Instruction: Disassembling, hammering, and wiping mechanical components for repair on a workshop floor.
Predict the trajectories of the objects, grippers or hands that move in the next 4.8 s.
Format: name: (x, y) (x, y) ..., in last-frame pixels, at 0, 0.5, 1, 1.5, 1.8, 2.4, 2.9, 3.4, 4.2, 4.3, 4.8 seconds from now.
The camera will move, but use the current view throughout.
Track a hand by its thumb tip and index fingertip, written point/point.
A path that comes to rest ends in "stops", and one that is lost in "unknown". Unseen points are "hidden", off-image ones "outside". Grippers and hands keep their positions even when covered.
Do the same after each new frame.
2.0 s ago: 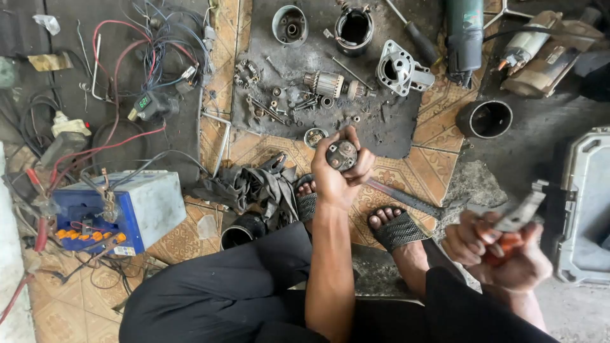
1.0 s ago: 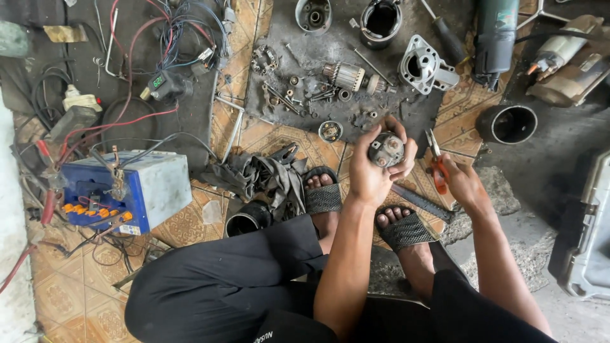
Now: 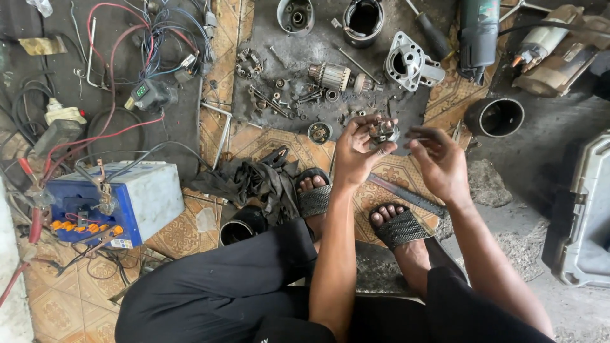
round black solenoid cap: (382, 131) (387, 130) (390, 134) (395, 136) (396, 138) (391, 136) (394, 135) (405, 137) stops
orange-handled pliers: (445, 157) (453, 156) (413, 149) (418, 149) (433, 154) (451, 144) stops
claw hammer: (396, 190) (396, 190) (396, 190) (396, 190) (396, 190) (387, 187) (454, 192) (440, 164) (436, 167) (446, 175) (439, 177)
left hand: (396, 148)/(376, 119) (401, 140)/(384, 118) (406, 144)/(385, 124) (411, 144)/(392, 122) (410, 142)/(392, 124) (401, 147)/(388, 123) (403, 144)/(392, 122) (413, 143)/(401, 124) (411, 145)/(399, 124) stops
right hand: (407, 144)/(408, 132) (444, 163)/(461, 151) (407, 158)/(422, 127) (415, 160)/(420, 130) (428, 160)/(442, 132) (379, 198)/(393, 175) (453, 201)/(448, 206) (432, 175)/(430, 164) (429, 174)/(427, 171) (441, 177)/(434, 177) (431, 178)/(428, 178)

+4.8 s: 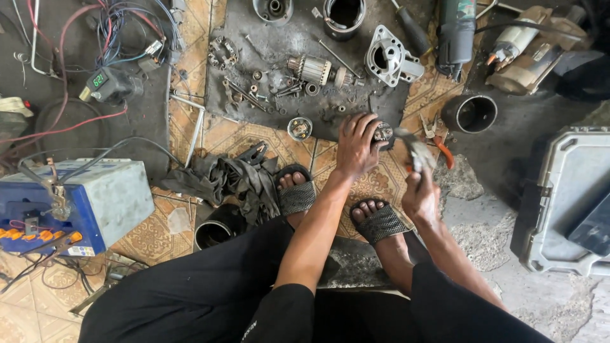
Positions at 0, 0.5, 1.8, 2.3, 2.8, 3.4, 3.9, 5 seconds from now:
round black solenoid cap: (382, 132) (380, 133) (459, 142) (491, 180) (504, 200) (500, 185) (474, 159) (448, 140)
claw hammer: (420, 173) (426, 171) (497, 166) (542, 174) outside outside outside outside
left hand: (388, 140)/(379, 122) (387, 143)/(379, 122) (463, 164)/(457, 119) (498, 212)/(495, 159) (485, 217)/(501, 172) (488, 210)/(492, 158) (434, 139)/(493, 150) (429, 130)/(447, 133)
right hand: (412, 174)/(409, 174) (438, 165)/(415, 171) (491, 169)/(465, 172) (499, 183)/(485, 181) (529, 212)/(549, 200) (516, 215)/(535, 198) (534, 187)/(549, 187) (453, 132)/(514, 107)

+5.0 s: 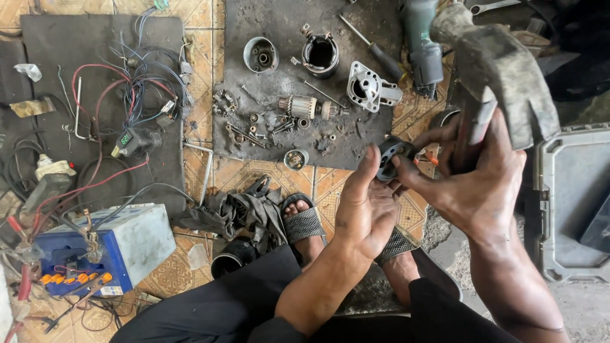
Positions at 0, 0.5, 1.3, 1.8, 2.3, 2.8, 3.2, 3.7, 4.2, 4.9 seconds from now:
round black solenoid cap: (394, 159) (363, 140) (319, 138) (335, 165) (344, 182) (350, 186) (348, 186) (353, 191) (342, 186) (331, 203)
orange-handled pliers: (429, 158) (429, 158) (429, 158) (401, 170) (366, 225) (257, 304) (273, 293) (283, 295) (272, 287) (351, 301)
claw hammer: (474, 129) (439, 147) (370, 217) stops
left hand: (372, 153)/(395, 152) (336, 136)/(368, 136) (295, 137)/(318, 122) (321, 164)/(339, 151) (325, 178)/(343, 164) (327, 182)/(351, 167) (326, 180)/(351, 168) (332, 185)/(356, 178) (341, 197)/(341, 170) (336, 227)/(319, 186)
right hand: (398, 152)/(441, 125) (437, 153)/(430, 169) (417, 181)/(426, 179) (404, 177)/(418, 172) (440, 192)/(419, 194) (400, 230)/(394, 227) (394, 228)/(404, 228) (398, 234)/(404, 217) (391, 229)/(392, 244) (453, 205)/(487, 247)

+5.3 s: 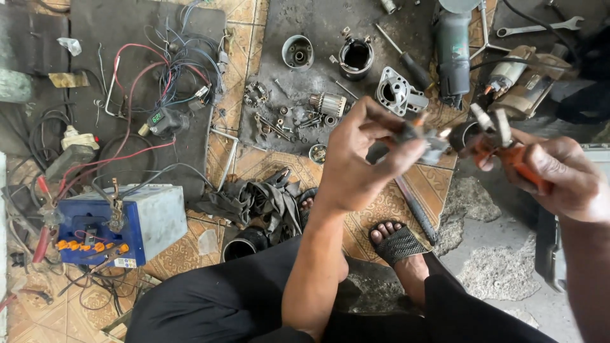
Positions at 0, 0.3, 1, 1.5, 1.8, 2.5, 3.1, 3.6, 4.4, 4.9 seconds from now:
round black solenoid cap: (422, 141) (399, 128) (384, 144) (376, 142) (379, 161) (382, 159) (382, 159) (380, 152) (382, 158) (382, 158)
orange-handled pliers: (508, 151) (445, 166) (436, 172) (436, 172) (436, 172) (440, 182) (428, 173) (422, 168) stops
claw hammer: (408, 195) (408, 195) (432, 165) (439, 163) (454, 165) (463, 171) stops
left hand: (416, 153)/(403, 134) (408, 150)/(395, 105) (387, 150)/(374, 117) (384, 151)/(362, 127) (384, 170)/(373, 146) (392, 166)/(377, 146) (398, 168)/(375, 145) (388, 146)/(378, 142) (400, 142)/(395, 134) (407, 148)/(390, 129)
right hand: (533, 155)/(541, 195) (435, 175)/(444, 174) (434, 182)/(418, 193) (437, 172)/(441, 179) (450, 170)/(455, 166) (421, 192)/(438, 188) (431, 173)/(430, 179) (426, 169)/(432, 171) (430, 156)/(425, 151) (457, 146)/(458, 134)

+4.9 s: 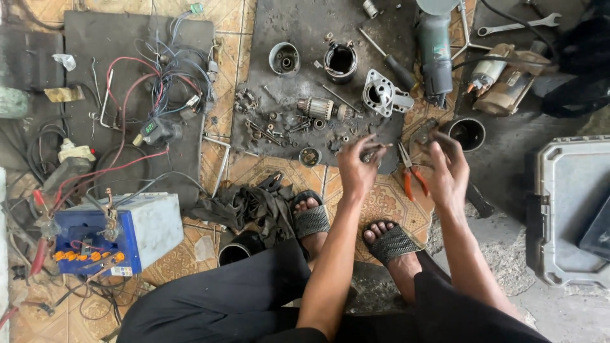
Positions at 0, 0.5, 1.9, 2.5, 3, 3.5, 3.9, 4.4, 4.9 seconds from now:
copper terminal bolt: (385, 146) hidden (333, 181) (342, 182) (351, 183) (359, 183) (351, 180) (352, 179) hidden
left hand: (388, 149)/(371, 131) (314, 189)/(315, 135) (343, 178)/(336, 181) (322, 159)/(297, 153) (312, 169)/(299, 176) (369, 174)/(365, 171) (359, 171)/(353, 167) (358, 167)/(358, 169) (262, 217)/(252, 216)
right hand: (434, 145)/(435, 133) (474, 193)/(471, 186) (398, 196)/(403, 190) (369, 207)/(372, 200) (463, 206)/(464, 201) (534, 166)/(545, 117) (388, 137)/(390, 130) (413, 159)/(409, 166) (416, 147)/(412, 149)

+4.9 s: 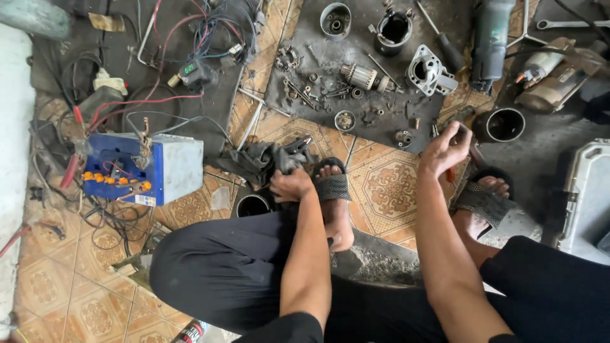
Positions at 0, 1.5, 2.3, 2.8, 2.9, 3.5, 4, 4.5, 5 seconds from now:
dirty grey rag: (272, 162) (378, 167) (396, 161) (409, 162) (413, 161) (419, 165) (408, 160) (402, 168) (401, 166)
left hand: (290, 171)/(280, 169) (411, 148)/(401, 146) (405, 160)/(409, 163) (418, 162)/(413, 164) (421, 162)/(415, 163) (432, 163)/(423, 163) (415, 162)/(418, 163) (434, 189)/(438, 192) (437, 182)/(431, 188)
right hand: (459, 123)/(453, 125) (419, 170)/(425, 164) outside outside outside outside outside (441, 148)/(451, 150) (439, 114)/(435, 111)

